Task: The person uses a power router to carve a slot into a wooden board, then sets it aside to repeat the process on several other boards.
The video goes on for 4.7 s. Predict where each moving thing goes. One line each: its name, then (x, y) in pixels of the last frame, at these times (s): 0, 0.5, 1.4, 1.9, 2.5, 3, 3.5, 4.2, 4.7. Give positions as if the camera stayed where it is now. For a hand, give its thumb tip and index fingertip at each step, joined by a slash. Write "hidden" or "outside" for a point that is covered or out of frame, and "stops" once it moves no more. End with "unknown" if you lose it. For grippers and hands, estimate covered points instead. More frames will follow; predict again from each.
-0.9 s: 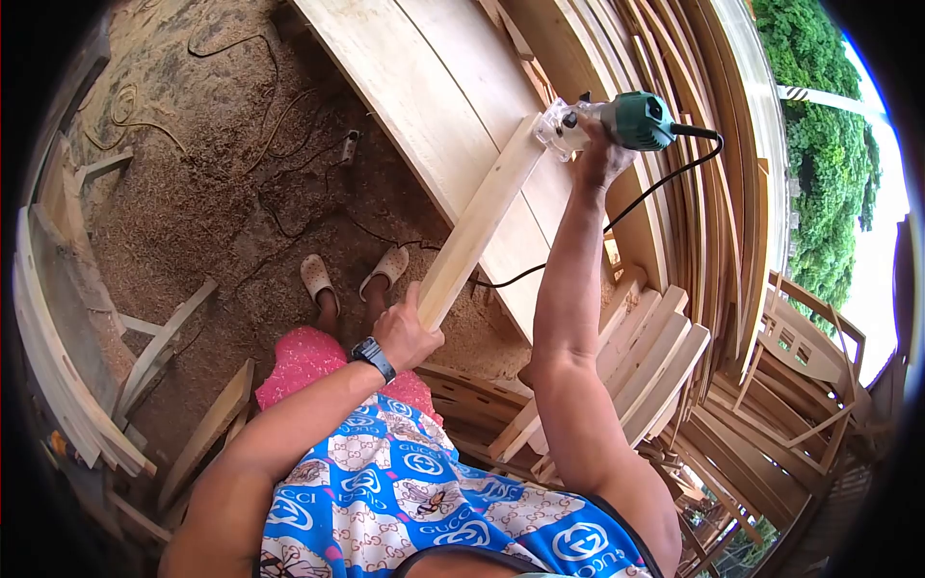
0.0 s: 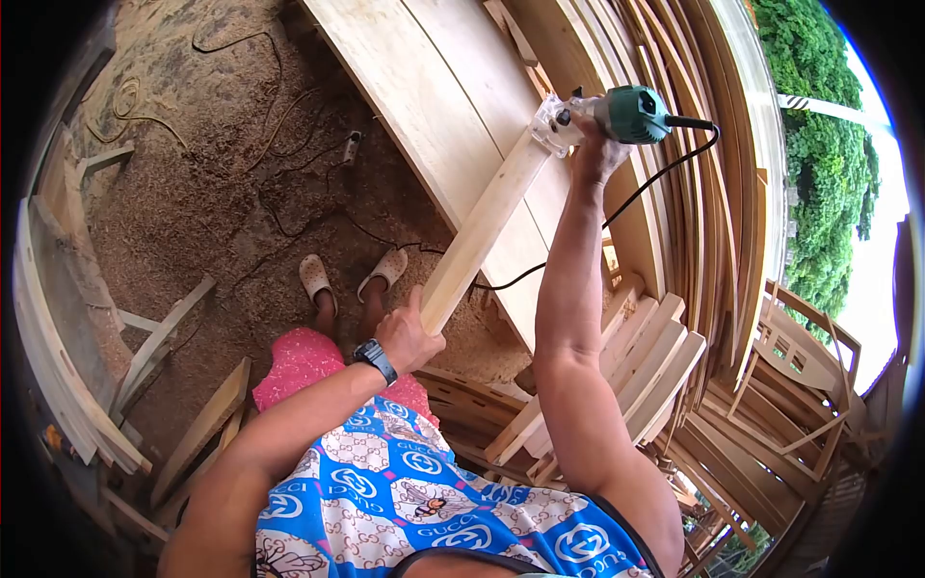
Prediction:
teal corded trim router: (610, 118) (603, 109) (595, 102) (588, 120) (549, 197) (510, 270) (555, 165) (556, 171) (527, 240)
pale narrow wooden board: (484, 223) (483, 221) (482, 220) (483, 223) (483, 233) (494, 216) (514, 163) (494, 183) (505, 177)
left hand: (434, 328)/(417, 283) (433, 327)/(418, 287) (436, 329)/(420, 284) (439, 330)/(419, 284) (444, 331)/(424, 286) (457, 329)/(434, 289) (494, 252)/(441, 210) (529, 128)/(563, 84) (539, 140)/(565, 84)
right hand: (579, 111)/(608, 94) (569, 105)/(597, 86) (560, 105)/(586, 79) (548, 122)/(576, 95) (500, 200)/(536, 169) (458, 268)/(499, 234) (501, 172)/(524, 162) (505, 175)/(536, 151) (483, 241)/(521, 204)

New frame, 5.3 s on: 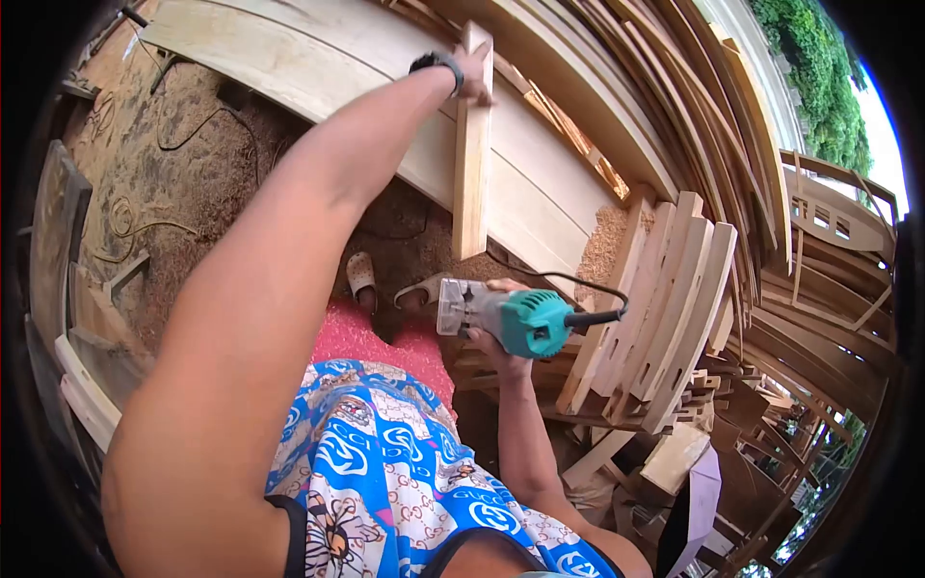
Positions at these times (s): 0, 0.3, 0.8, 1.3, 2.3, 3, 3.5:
teal corded trim router: (516, 319) (574, 307) (614, 180) (605, 130) (591, 102) (579, 86) (573, 82)
pale narrow wooden board: (473, 142) (460, 156) (475, 172) (468, 187) (464, 193) stops
left hand: (494, 105)/(485, 38) (491, 122)/(463, 68) (480, 182)/(477, 134) (478, 182)/(472, 145) stops
right hand: (468, 331)/(501, 287) (525, 306)/(574, 273) (579, 166)/(610, 159) (574, 115)/(604, 108) (560, 93)/(582, 83) (546, 85)/(572, 64) (539, 86)/(562, 60)

